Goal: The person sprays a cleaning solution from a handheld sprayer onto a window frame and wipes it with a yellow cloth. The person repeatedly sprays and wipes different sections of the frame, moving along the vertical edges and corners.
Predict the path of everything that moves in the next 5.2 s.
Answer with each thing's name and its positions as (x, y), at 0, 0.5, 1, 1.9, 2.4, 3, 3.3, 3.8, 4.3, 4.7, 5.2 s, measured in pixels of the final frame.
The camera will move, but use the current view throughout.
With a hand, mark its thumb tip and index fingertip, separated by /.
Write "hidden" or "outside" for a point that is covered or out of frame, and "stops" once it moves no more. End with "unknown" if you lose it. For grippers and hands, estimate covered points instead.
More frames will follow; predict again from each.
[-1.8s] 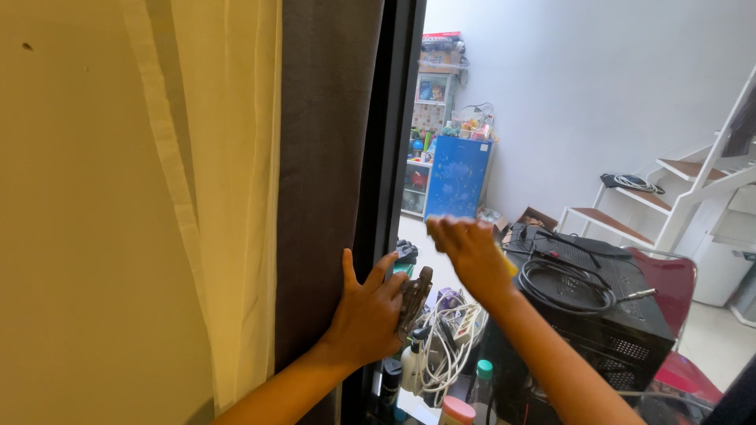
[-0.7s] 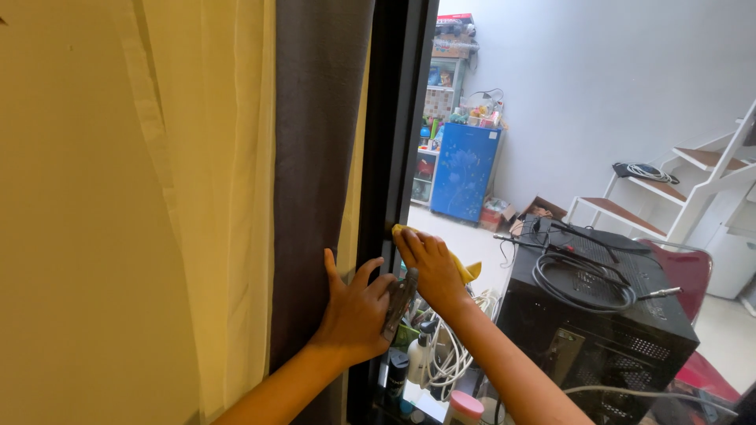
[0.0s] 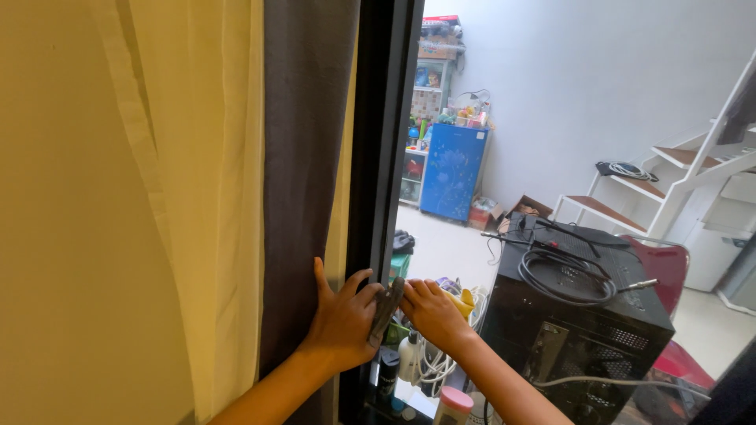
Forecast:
spray bottle with gray trigger head: (385, 313) (412, 322) (453, 328) (496, 344) (540, 386) (536, 404) outside outside outside outside outside
yellow cloth: (456, 301) (532, 317) (597, 334) (672, 356) (651, 380) (656, 410) (682, 402) outside outside outside outside
dark gray curtain: (302, 189) (329, 206) (368, 217) outside stops
left hand: (379, 325)/(379, 308) (408, 336)/(414, 315) (445, 345)/(445, 333) (491, 370)/(490, 350) (534, 410)/(532, 388) outside/(526, 411) outside outside outside outside outside
right hand: (412, 307)/(395, 292) (478, 313)/(452, 292) (537, 326)/(506, 304) (697, 369)/(676, 330) (676, 398)/(654, 356) outside/(660, 389) outside/(688, 378) (723, 405)/(718, 365) outside/(719, 398) outside/(696, 423) outside

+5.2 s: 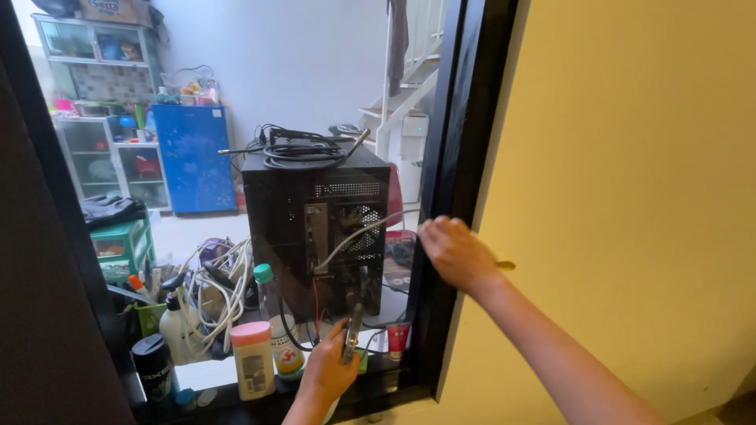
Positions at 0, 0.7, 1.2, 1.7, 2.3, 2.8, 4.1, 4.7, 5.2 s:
spray bottle with gray trigger head: (351, 336) (369, 341) (362, 338) (370, 346) (435, 287) (439, 299) (371, 348) stops
yellow cloth: (501, 262) (492, 266) (487, 284) (449, 193) (473, 213) (502, 214) (459, 209) (451, 231) (448, 230)
left hand: (352, 352)/(355, 339) (368, 360)/(365, 334) (361, 355)/(364, 340) (368, 364)/(367, 349) (434, 309)/(431, 309) (438, 323)/(431, 329) (371, 365)/(370, 348) (368, 357)/(366, 353) (368, 363)/(368, 356)
right hand: (435, 242)/(424, 230) (432, 238)/(423, 221) (428, 260)/(420, 244) (469, 198)/(448, 172) (492, 222)/(475, 189) (522, 222)/(506, 190) (473, 224)/(475, 197) (465, 244)/(465, 220) (467, 240)/(456, 211)

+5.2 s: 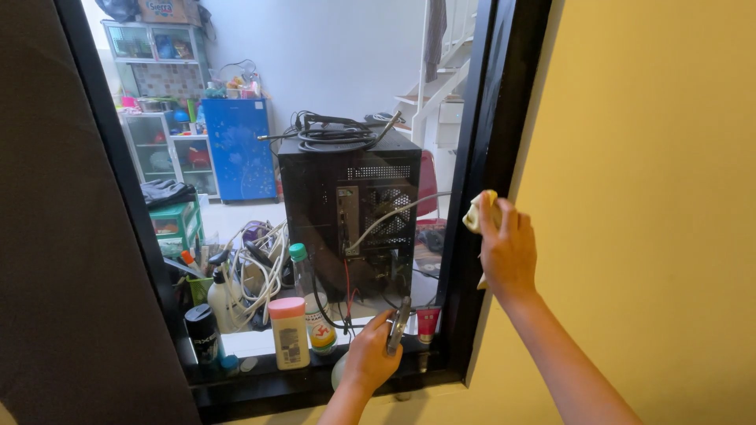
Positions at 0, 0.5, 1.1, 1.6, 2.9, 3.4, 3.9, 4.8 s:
yellow cloth: (477, 213) (475, 237) (470, 262) (484, 211) (508, 284) (505, 298) (501, 314) (469, 290)
right hand: (497, 223)/(485, 194) (486, 251)/(487, 223) (486, 272)/(477, 247) (493, 222)/(492, 197) (484, 278)/(471, 252) (480, 292)/(467, 266) (477, 311)/(465, 285) (488, 303)/(477, 275)

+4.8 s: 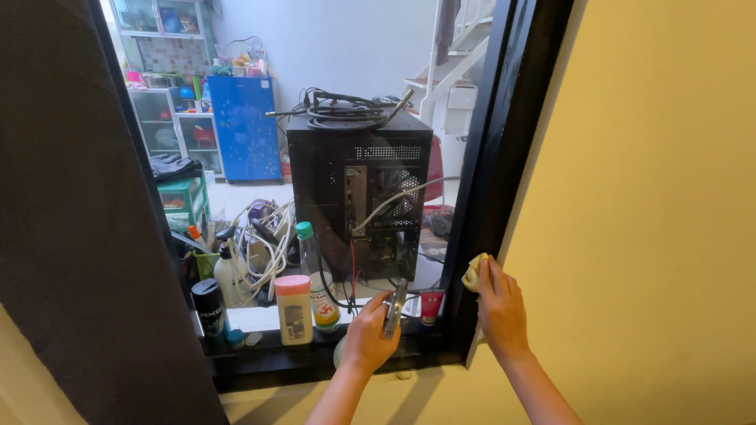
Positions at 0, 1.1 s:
yellow cloth: (475, 275) (473, 185)
right hand: (493, 288)/(484, 260) (490, 193)/(476, 165)

